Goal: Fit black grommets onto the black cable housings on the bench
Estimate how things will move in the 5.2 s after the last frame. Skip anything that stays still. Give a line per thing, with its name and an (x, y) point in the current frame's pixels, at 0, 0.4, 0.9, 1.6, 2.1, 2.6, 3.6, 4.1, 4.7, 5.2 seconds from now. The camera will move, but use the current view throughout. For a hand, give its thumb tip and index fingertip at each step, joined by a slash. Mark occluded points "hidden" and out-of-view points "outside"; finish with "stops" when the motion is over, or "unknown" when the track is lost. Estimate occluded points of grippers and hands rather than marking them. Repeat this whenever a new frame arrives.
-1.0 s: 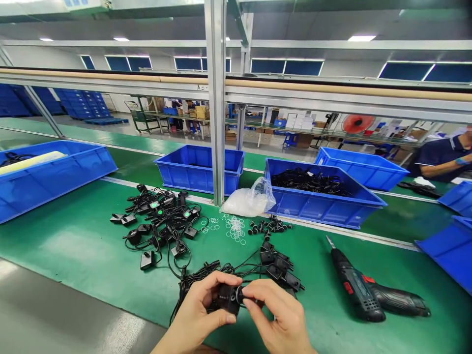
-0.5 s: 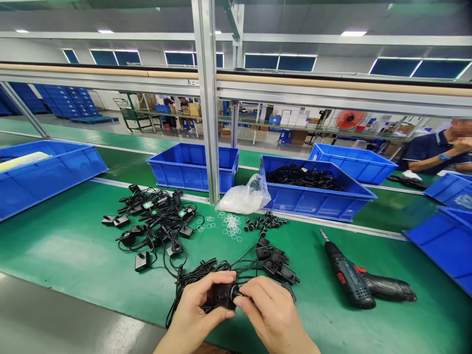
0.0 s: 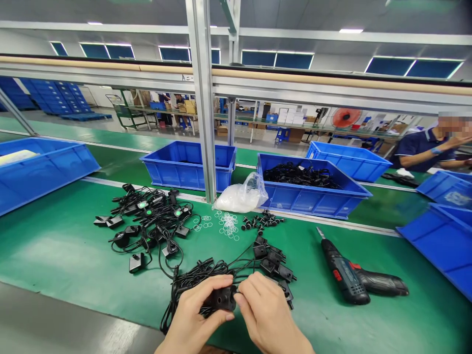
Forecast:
black cable housing: (223, 298) (220, 307) (273, 262) hidden hidden hidden hidden hidden hidden hidden
black cable housing: (170, 252) (170, 252) (170, 252) (170, 252) (136, 261) (127, 267) (213, 293) (221, 299) (227, 302) (263, 259)
black grommet: hidden hidden hidden hidden (261, 226) (283, 259) (227, 298) (231, 296) hidden hidden
left hand: (229, 310)/(231, 284) (213, 302)/(217, 273) (203, 285)/(216, 270) (227, 286)/(228, 252) (157, 256)/(169, 244) (164, 244)/(161, 229) (213, 303)/(218, 281) (227, 308)/(229, 285) (231, 310)/(234, 287) outside/(234, 301)
right hand: (240, 294)/(241, 307) (223, 334)/(219, 295) (274, 263)/(275, 254) (264, 232)/(260, 232) (260, 229)/(260, 232) (287, 259)/(279, 250) (235, 300)/(230, 297) (237, 298)/(234, 298) (242, 291)/(247, 309) (261, 266)/(262, 252)

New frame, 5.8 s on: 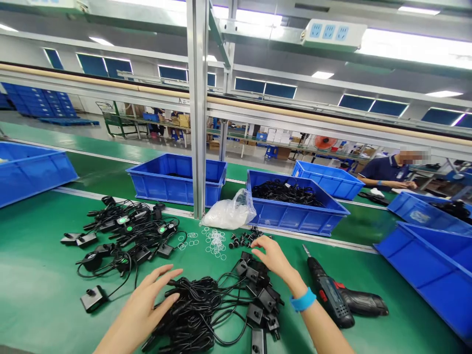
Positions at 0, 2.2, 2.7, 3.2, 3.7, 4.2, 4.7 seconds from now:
black cable housing: hidden hidden (217, 333) (215, 337) (216, 335) (262, 255) (248, 289)
black grommet: hidden (271, 312) (229, 329) (226, 332) hidden hidden hidden
right hand: (253, 250)/(251, 250) (275, 309)/(269, 303) (238, 332)/(231, 330) (230, 334)/(232, 343) (228, 335)/(234, 347) (259, 267)/(262, 253) (251, 289)/(251, 281)

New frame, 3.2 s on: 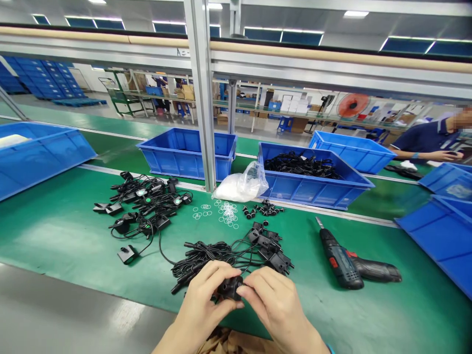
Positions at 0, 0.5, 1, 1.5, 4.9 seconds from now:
black cable housing: (229, 288) (231, 287) (274, 224) (259, 253) hidden
black cable housing: (128, 254) (128, 254) (128, 254) (128, 254) (236, 300)
left hand: (235, 297)/(240, 277) (231, 291)/(238, 276) (210, 317)/(228, 268) (187, 245)/(188, 234) (249, 326)/(245, 291)
right hand: (243, 287)/(245, 294) (242, 288)/(246, 297) (271, 234)/(274, 222) (262, 253)/(262, 247) (265, 305)/(257, 304)

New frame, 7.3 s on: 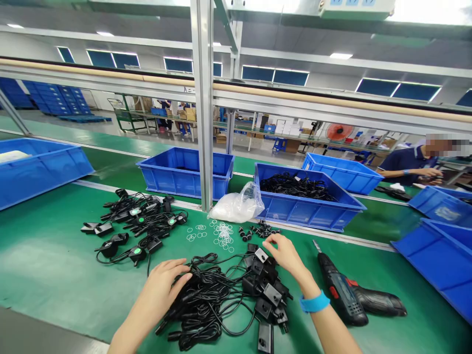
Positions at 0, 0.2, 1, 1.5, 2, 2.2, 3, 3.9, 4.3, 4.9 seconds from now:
black cable housing: (153, 245) (153, 245) (149, 250) (157, 255) (103, 275) (216, 311) (223, 320) (218, 342) (274, 275) (258, 267)
black grommet: hidden hidden (242, 228) (271, 283) (261, 306) (236, 313) (236, 320) hidden hidden hidden
left hand: (191, 273)/(191, 273) (185, 273)/(185, 269) (138, 259)/(144, 251) (159, 255)/(155, 252) (119, 285)/(114, 257) (224, 331)/(223, 301) (231, 336)/(232, 308) outside/(224, 311) outside/(223, 321) (180, 292)/(186, 269)
right hand: (264, 244)/(265, 249) (252, 237)/(252, 235) (243, 231)/(237, 229) (270, 286)/(269, 280) (263, 307)/(259, 301) (243, 319)/(241, 315) (246, 325)/(236, 324) outside/(218, 316) (276, 282)/(275, 267) (283, 237)/(279, 233)

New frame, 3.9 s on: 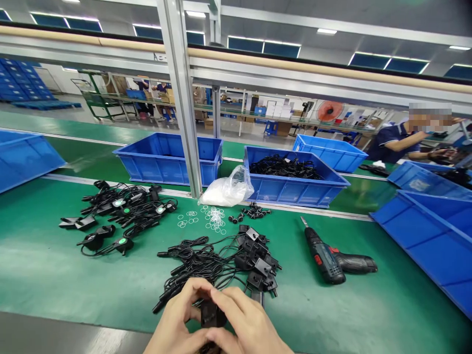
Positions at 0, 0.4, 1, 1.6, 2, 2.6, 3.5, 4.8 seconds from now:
black cable housing: (212, 313) (264, 250) (249, 246) hidden hidden hidden hidden hidden
black cable housing: (123, 245) (123, 245) (123, 245) (113, 249) (98, 262) (188, 274) (193, 275) (220, 221)
black grommet: hidden hidden hidden (277, 220) (270, 258) (200, 273) (201, 271) hidden
left hand: (213, 326)/(215, 287) outside/(215, 295) (170, 275)/(175, 254) (115, 255)/(116, 241) (103, 267)/(90, 257) (184, 269)/(195, 259) (189, 273)/(197, 258) (78, 319)/(49, 315)
right hand: (210, 338)/(208, 292) (264, 256)/(263, 243) (272, 216)/(268, 213) (278, 218)/(278, 218) (271, 259)/(268, 256) (212, 275)/(203, 277) (204, 271)/(208, 284) (218, 228)/(221, 217)

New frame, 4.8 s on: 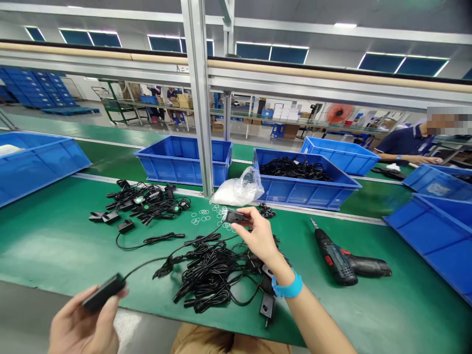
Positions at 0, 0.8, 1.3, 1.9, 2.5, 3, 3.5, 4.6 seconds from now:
black cable housing: (235, 217) (238, 229) (238, 229) (238, 229) (238, 229) hidden hidden hidden
black cable housing: (104, 293) (213, 243) (219, 250) (230, 259) (231, 261) (244, 231) (241, 231) (234, 233)
black cable housing: (126, 227) (126, 227) (126, 227) (126, 227) (126, 227) (126, 227) (126, 227) (115, 226)
black grommet: hidden (272, 212) (264, 208) (240, 255) (241, 257) hidden hidden hidden
left hand: (117, 296)/(93, 291) (216, 247)/(215, 236) (223, 256)/(224, 241) (230, 266)/(235, 247) (231, 268)/(237, 251) (231, 255)/(221, 226) (228, 274)/(214, 237) (128, 220)/(122, 221)
right hand: (233, 224)/(236, 214) (268, 214)/(270, 211) (265, 212)/(264, 214) (248, 256)/(242, 256) (244, 256)/(244, 260) (243, 237)/(240, 225) (243, 233)/(246, 230) (249, 222)/(241, 223)

